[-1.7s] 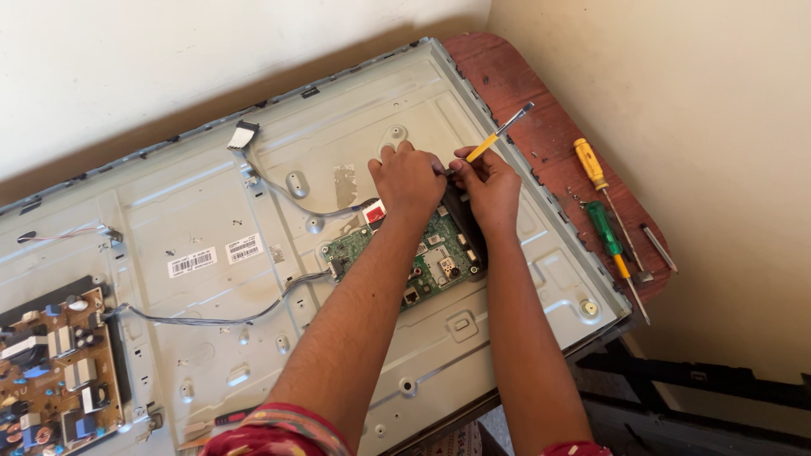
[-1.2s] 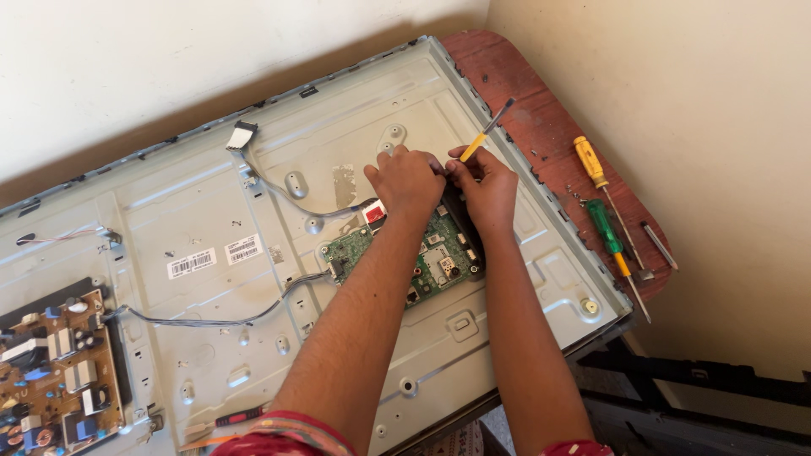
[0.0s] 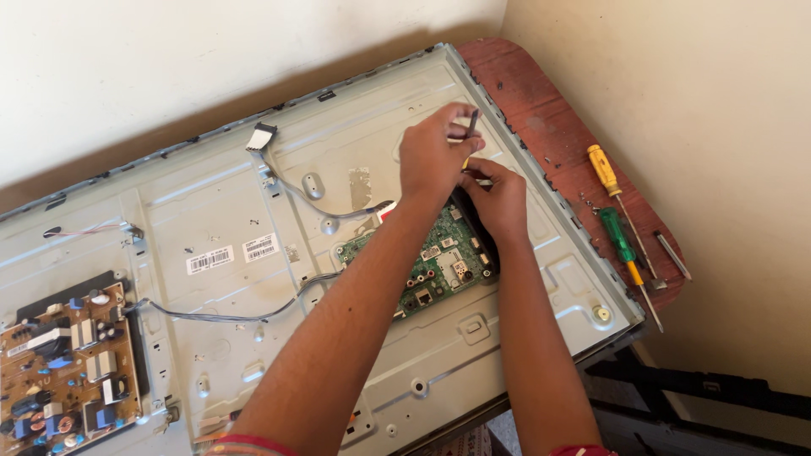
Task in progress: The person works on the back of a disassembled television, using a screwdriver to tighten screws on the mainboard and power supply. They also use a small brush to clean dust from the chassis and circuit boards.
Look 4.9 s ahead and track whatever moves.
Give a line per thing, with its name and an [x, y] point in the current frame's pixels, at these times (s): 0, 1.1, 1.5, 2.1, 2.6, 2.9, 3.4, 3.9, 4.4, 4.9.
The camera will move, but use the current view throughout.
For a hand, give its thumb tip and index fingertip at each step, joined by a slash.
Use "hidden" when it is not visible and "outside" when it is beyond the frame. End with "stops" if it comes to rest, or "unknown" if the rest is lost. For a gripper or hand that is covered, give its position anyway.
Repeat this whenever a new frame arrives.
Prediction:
yellow double-ended screwdriver: [468, 152] [469, 153] [465, 155] [469, 148] [468, 146] [437, 138] [264, 326] [176, 372] [175, 383] [190, 376]
left hand: [477, 143]/[474, 120] [478, 136]/[476, 125] [477, 137]/[477, 126] [472, 142]/[473, 129] [473, 144]/[476, 139] [457, 124]/[459, 119] [226, 315]/[241, 308] [137, 375]/[151, 368] [136, 383]/[151, 374] [147, 382]/[164, 369]
right hand: [459, 178]/[462, 162] [460, 173]/[461, 158] [462, 172]/[463, 153] [465, 175]/[465, 163] [465, 173]/[470, 159] [464, 166]/[469, 144] [519, 151]/[520, 130] [596, 198]/[600, 189] [584, 192]/[587, 184] [592, 179]/[596, 173]

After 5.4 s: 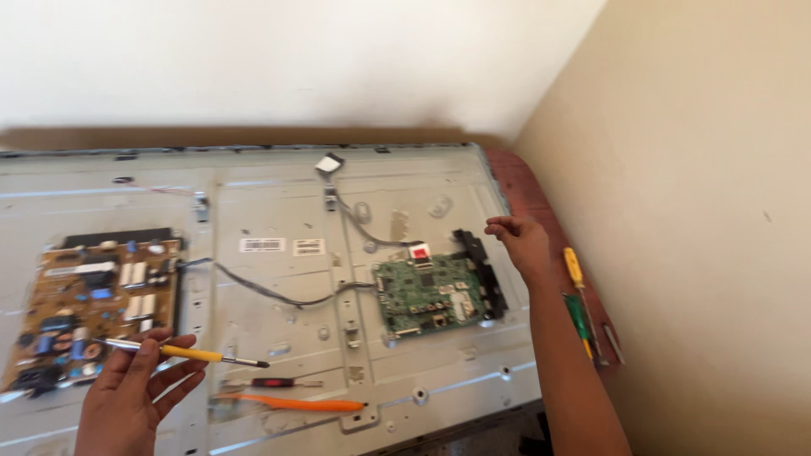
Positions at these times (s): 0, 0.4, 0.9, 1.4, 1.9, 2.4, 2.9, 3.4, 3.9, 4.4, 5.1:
yellow double-ended screwdriver: [190, 353] [153, 373] [159, 372] [155, 372] [214, 361] [344, 377] [512, 204] [489, 205] stops
left hand: [144, 343]/[167, 337] [99, 369]/[129, 358] [108, 365]/[138, 356] [102, 367]/[132, 358] [171, 352]/[195, 341] [334, 351]/[330, 331] [345, 412]/[332, 366] [350, 415]/[337, 369] [350, 415]/[337, 367] [351, 413]/[338, 367] [358, 412]/[344, 368]
right hand: [494, 227]/[491, 223] [474, 229]/[474, 224] [475, 232]/[473, 229] [474, 234]/[474, 229] [457, 264]/[444, 259] [354, 396]/[350, 390] [497, 216]/[496, 208] [484, 216]/[481, 211] [482, 217]/[479, 212] [480, 219]/[484, 212] [478, 214]/[488, 207]

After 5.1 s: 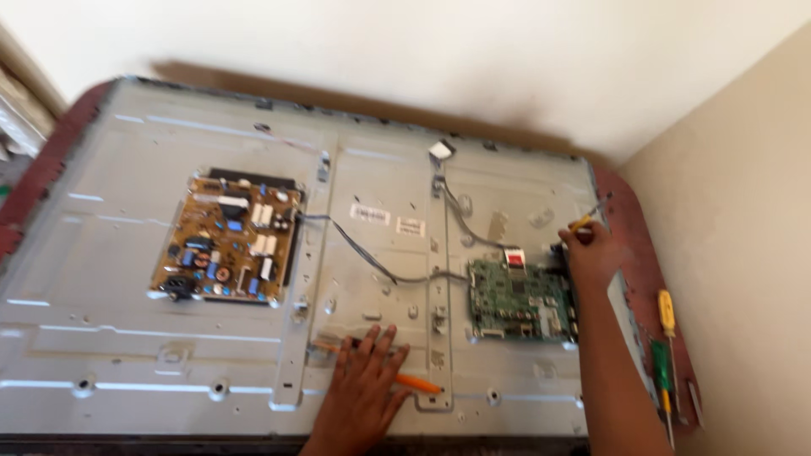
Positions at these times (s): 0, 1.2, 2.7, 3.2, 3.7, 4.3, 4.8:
yellow double-ended screwdriver: [580, 223] [584, 227] [587, 227] [590, 222] [589, 225] [598, 220] [592, 225]
right hand: [560, 232]/[573, 227] [584, 222]/[584, 220] [583, 222]/[584, 217] [584, 222]/[595, 213] [583, 225]/[590, 215] [587, 227]/[591, 215] [591, 226]/[593, 208]

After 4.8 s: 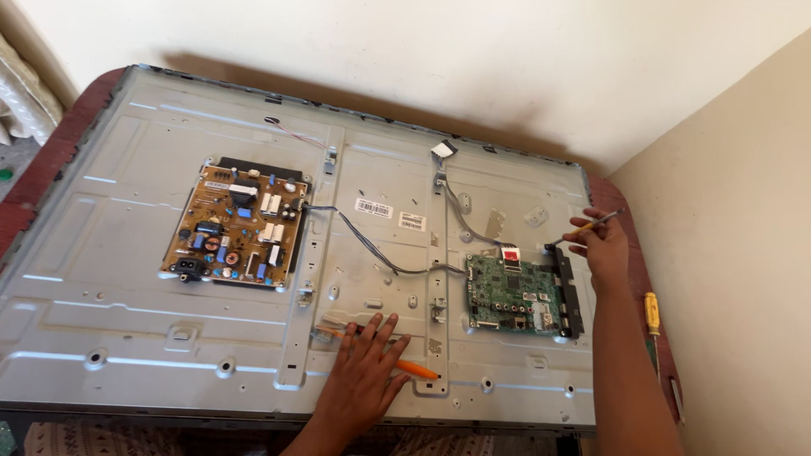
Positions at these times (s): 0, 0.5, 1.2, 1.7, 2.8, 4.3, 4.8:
yellow double-ended screwdriver: [584, 229] [581, 231] [584, 229] [750, 290] [637, 390] [501, 363] [479, 355]
left hand: [408, 375]/[404, 336] [406, 374]/[402, 334] [401, 374]/[400, 334] [387, 366]/[390, 330] [369, 379]/[377, 341] [393, 381]/[399, 345] [376, 378]/[384, 341]
right hand: [583, 230]/[585, 214] [575, 225]/[590, 226] [575, 228]/[582, 231] [731, 275]/[727, 269] [624, 379]/[631, 373] [497, 362]/[501, 361] [477, 354]/[484, 353]

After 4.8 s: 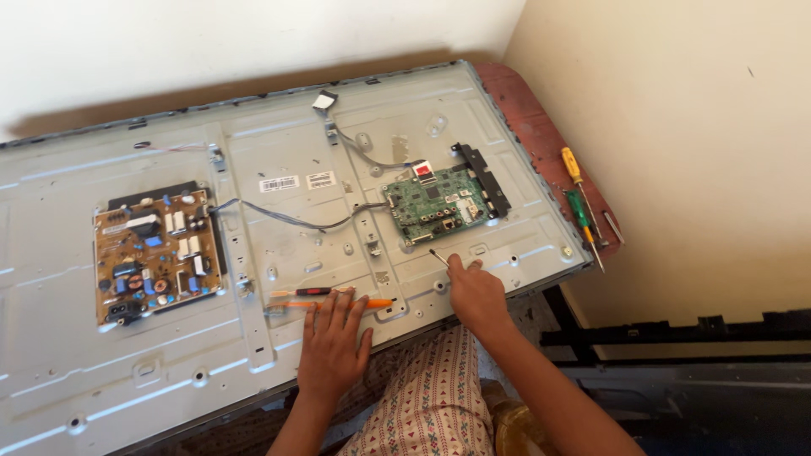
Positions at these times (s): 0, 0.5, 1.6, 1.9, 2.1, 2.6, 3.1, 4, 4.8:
yellow double-ended screwdriver: [454, 270] [452, 271] [438, 273] [523, 226] [579, 194] [588, 191] [593, 199] stops
left hand: [368, 329]/[361, 296] [364, 331]/[357, 295] [351, 338]/[348, 301] [359, 341]/[355, 304] [357, 347]/[354, 310] [351, 374]/[348, 337] [347, 385]/[342, 348] stops
right hand: [451, 270]/[458, 266] [448, 270]/[455, 268] [441, 277]/[444, 270] [476, 277]/[471, 278] [560, 203]/[563, 196] [569, 195]/[575, 185] [573, 205]/[579, 198] [574, 204]/[586, 198] [576, 199]/[585, 192]

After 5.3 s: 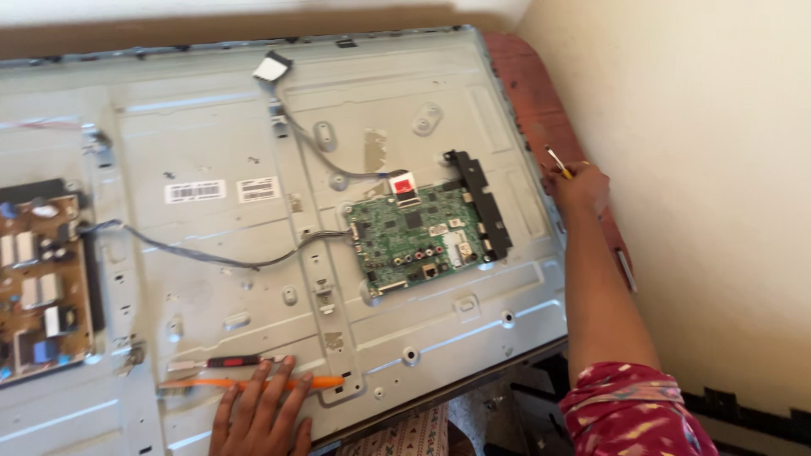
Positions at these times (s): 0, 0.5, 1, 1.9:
yellow double-ended screwdriver: [566, 174] [579, 154] [496, 157] [477, 165]
left hand: [305, 417]/[303, 373] [318, 411]/[316, 368] [332, 388]/[328, 345] [336, 386]/[334, 347]
right hand: [551, 173]/[557, 168] [563, 150]/[573, 151] [480, 158]/[481, 155] [463, 166]/[468, 159]

